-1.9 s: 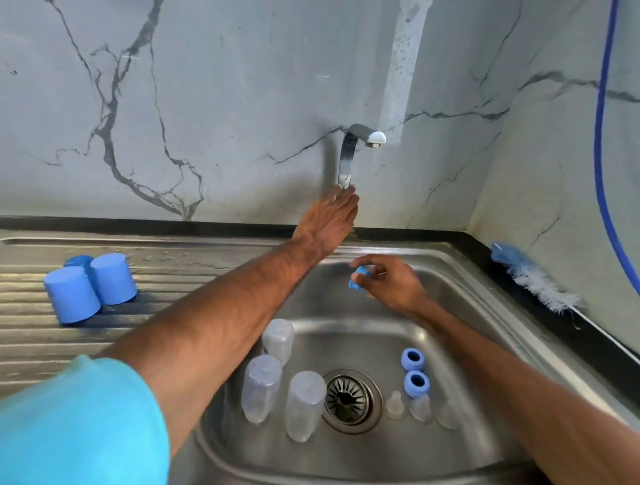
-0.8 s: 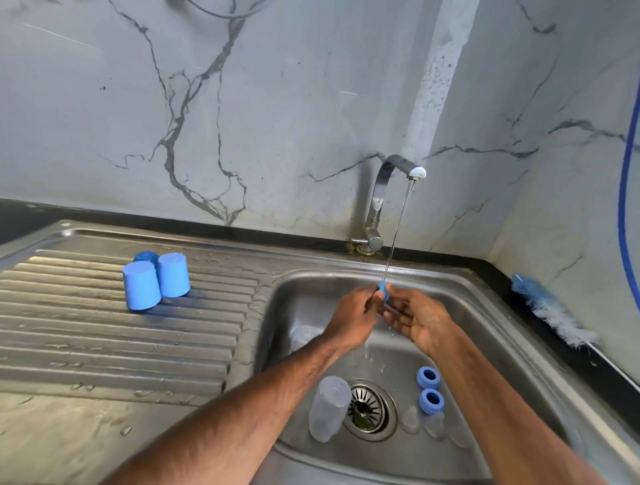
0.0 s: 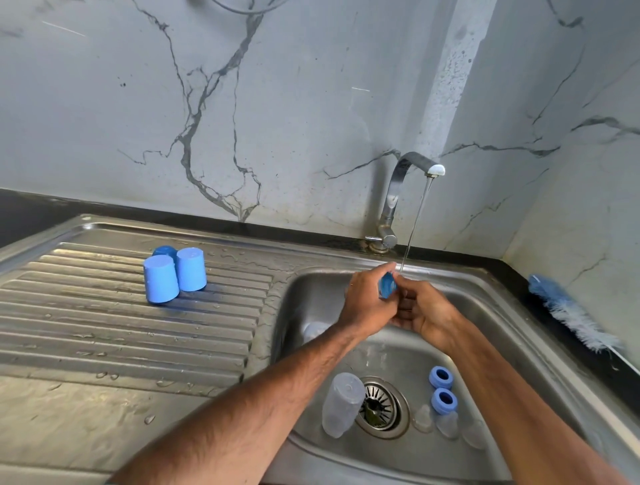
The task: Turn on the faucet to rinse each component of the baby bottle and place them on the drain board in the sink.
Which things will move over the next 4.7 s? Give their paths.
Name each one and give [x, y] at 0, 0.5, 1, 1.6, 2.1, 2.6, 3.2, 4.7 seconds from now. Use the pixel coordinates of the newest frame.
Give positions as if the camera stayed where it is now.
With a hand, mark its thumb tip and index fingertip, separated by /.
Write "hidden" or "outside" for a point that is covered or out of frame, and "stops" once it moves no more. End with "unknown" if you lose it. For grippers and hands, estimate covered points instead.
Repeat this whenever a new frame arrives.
bright blue bottle ring: [386, 285] [398, 286] [392, 283] [399, 287] [404, 282] [399, 274] [396, 278] [338, 286]
left hand: [396, 294]/[402, 281] [399, 297]/[407, 283] [398, 290]/[391, 271] [373, 282]/[380, 285] [379, 288]/[386, 289] [369, 296]/[379, 272] [368, 254]/[374, 245] [345, 299]/[343, 274]
right hand: [393, 275]/[383, 290] [408, 291]/[391, 291] [403, 281]/[391, 284] [393, 287]/[400, 278] [395, 285]/[403, 275] [385, 281]/[401, 261] [391, 288]/[401, 270] [346, 272]/[333, 302]

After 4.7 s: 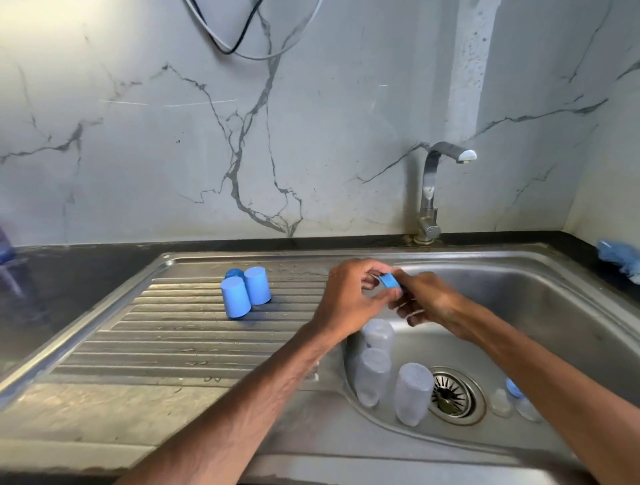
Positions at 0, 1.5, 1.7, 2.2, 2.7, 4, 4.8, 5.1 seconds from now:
bright blue bottle ring: [389, 282] [257, 309] stops
periwinkle bottle ring: [513, 360] [513, 360] [513, 360] [516, 367] [456, 279] [444, 272] [445, 270] [450, 267]
left hand: [397, 292]/[392, 270] [312, 274]/[322, 270] [359, 295]/[372, 293] [452, 315]/[465, 314] [423, 248]/[449, 216] [439, 273]/[446, 271] [452, 283]/[441, 270] [454, 286]/[440, 265]
right hand: [395, 268]/[386, 298] [339, 296]/[325, 292] [428, 305]/[421, 306] [498, 366]/[517, 358] [455, 283]/[453, 276] [449, 277]/[447, 278] [444, 266]/[447, 266] [434, 275]/[445, 265]

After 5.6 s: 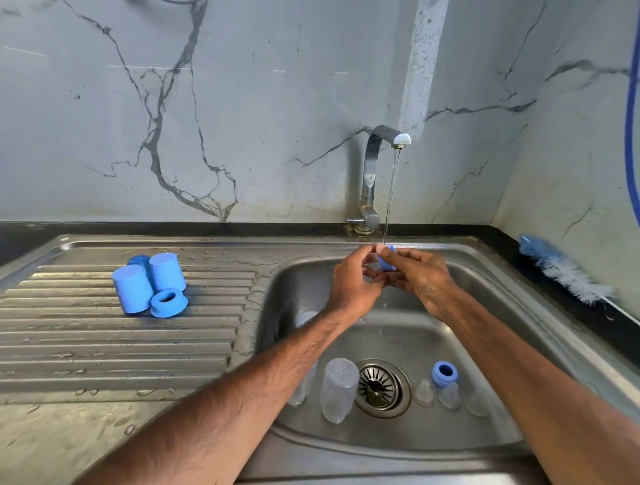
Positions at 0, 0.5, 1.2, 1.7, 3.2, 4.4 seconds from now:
periwinkle bottle ring: [386, 258] [378, 255] [389, 248] [385, 250] [377, 261] [370, 266]
left hand: [390, 276]/[386, 250] [378, 255]/[378, 247] [371, 251]/[375, 257] [364, 269]/[369, 263] [351, 277]/[356, 262] [365, 258]/[373, 258]
right hand: [379, 249]/[384, 255] [386, 259]/[380, 257] [384, 248]/[385, 246] [378, 262]/[386, 245] [372, 280]/[379, 252] [375, 244]/[364, 277]

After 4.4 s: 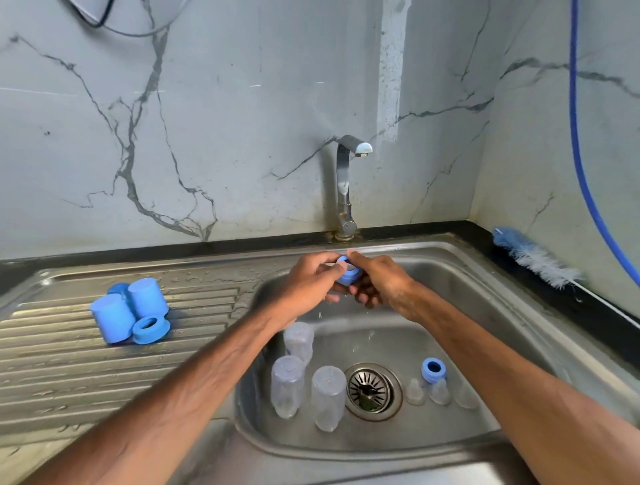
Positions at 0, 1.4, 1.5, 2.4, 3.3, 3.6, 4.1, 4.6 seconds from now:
periwinkle bottle ring: [348, 271] [220, 305] [206, 308] [178, 313] stops
periwinkle bottle ring: [433, 370] [433, 370] [433, 370] [433, 370] [402, 340] [366, 285] [368, 265] [362, 260]
left hand: [342, 264]/[351, 264] [186, 249]/[201, 244] [180, 245]/[197, 241] [282, 297]/[292, 298] [336, 313]/[346, 307] [333, 268]/[343, 236] [333, 246]/[345, 212] [355, 288]/[363, 269]
right hand: [351, 249]/[344, 282] [216, 324]/[218, 297] [200, 323]/[203, 301] [347, 313]/[335, 307] [401, 344]/[400, 329] [364, 289]/[365, 287] [370, 274]/[371, 269] [361, 262]/[362, 269]

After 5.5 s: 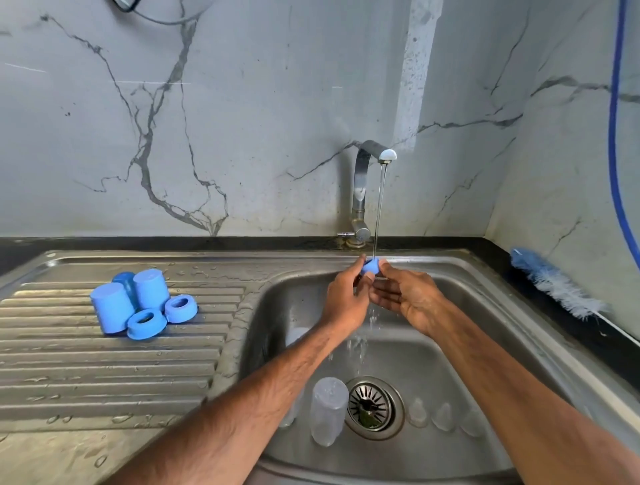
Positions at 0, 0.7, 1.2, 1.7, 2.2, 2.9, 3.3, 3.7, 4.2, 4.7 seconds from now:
periwinkle bottle ring: [371, 266] [376, 274] [376, 269] [373, 263] [366, 281] [373, 284] [375, 278] [372, 276] [369, 273] [376, 264]
left hand: [368, 275]/[364, 254] [367, 286]/[377, 262] [378, 272]/[374, 256] [345, 269]/[355, 267] [352, 276]/[360, 273] [349, 280]/[358, 270] [346, 279]/[354, 272] [347, 285]/[355, 275] [348, 254]/[340, 243] [340, 252]/[341, 242]
right hand: [378, 265]/[373, 275] [374, 257]/[362, 275] [382, 263]/[370, 271] [378, 275]/[370, 267] [364, 283]/[366, 270] [363, 298]/[368, 275] [365, 294]/[377, 271] [358, 295]/[377, 272] [356, 287]/[368, 268] [366, 263]/[372, 262]

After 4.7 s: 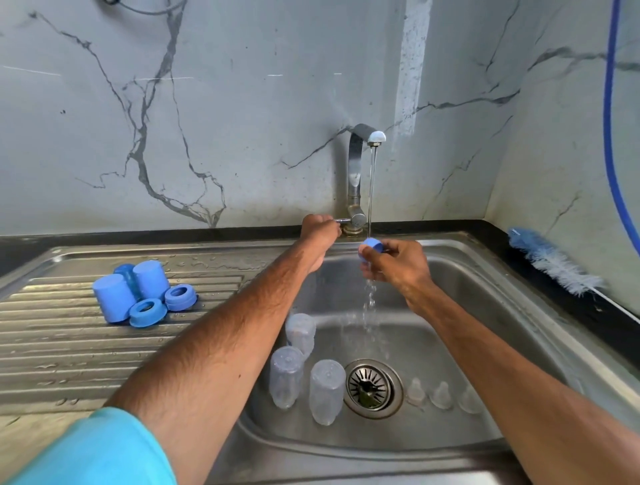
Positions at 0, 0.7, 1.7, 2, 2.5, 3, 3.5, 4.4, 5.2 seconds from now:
periwinkle bottle ring: [370, 248] [367, 255] [328, 286] [299, 289] [264, 285] [229, 282] [196, 279] stops
clear bottle nipple: [416, 391] [416, 391] [416, 391] [416, 391] [416, 391] [416, 391] [416, 391] [416, 391] [376, 253]
chrome faucet handle: [347, 221] [358, 215] [356, 214] [356, 214] [356, 214] [356, 214] [356, 214] [356, 214] hidden
left hand: [337, 238]/[337, 228] [349, 236]/[354, 206] [280, 300]/[297, 290] [264, 285]/[278, 270] [179, 265]/[186, 242] [186, 265]/[201, 249] [237, 277]/[252, 268] [354, 303]/[370, 302] [339, 224]/[362, 181]
right hand: [360, 247]/[368, 246] [363, 248]/[363, 250] [315, 290]/[333, 294] [277, 307]/[296, 288] [205, 277]/[196, 279] [239, 279]/[220, 279] [294, 280]/[280, 273] [419, 362]/[414, 363] [371, 260]/[366, 241]

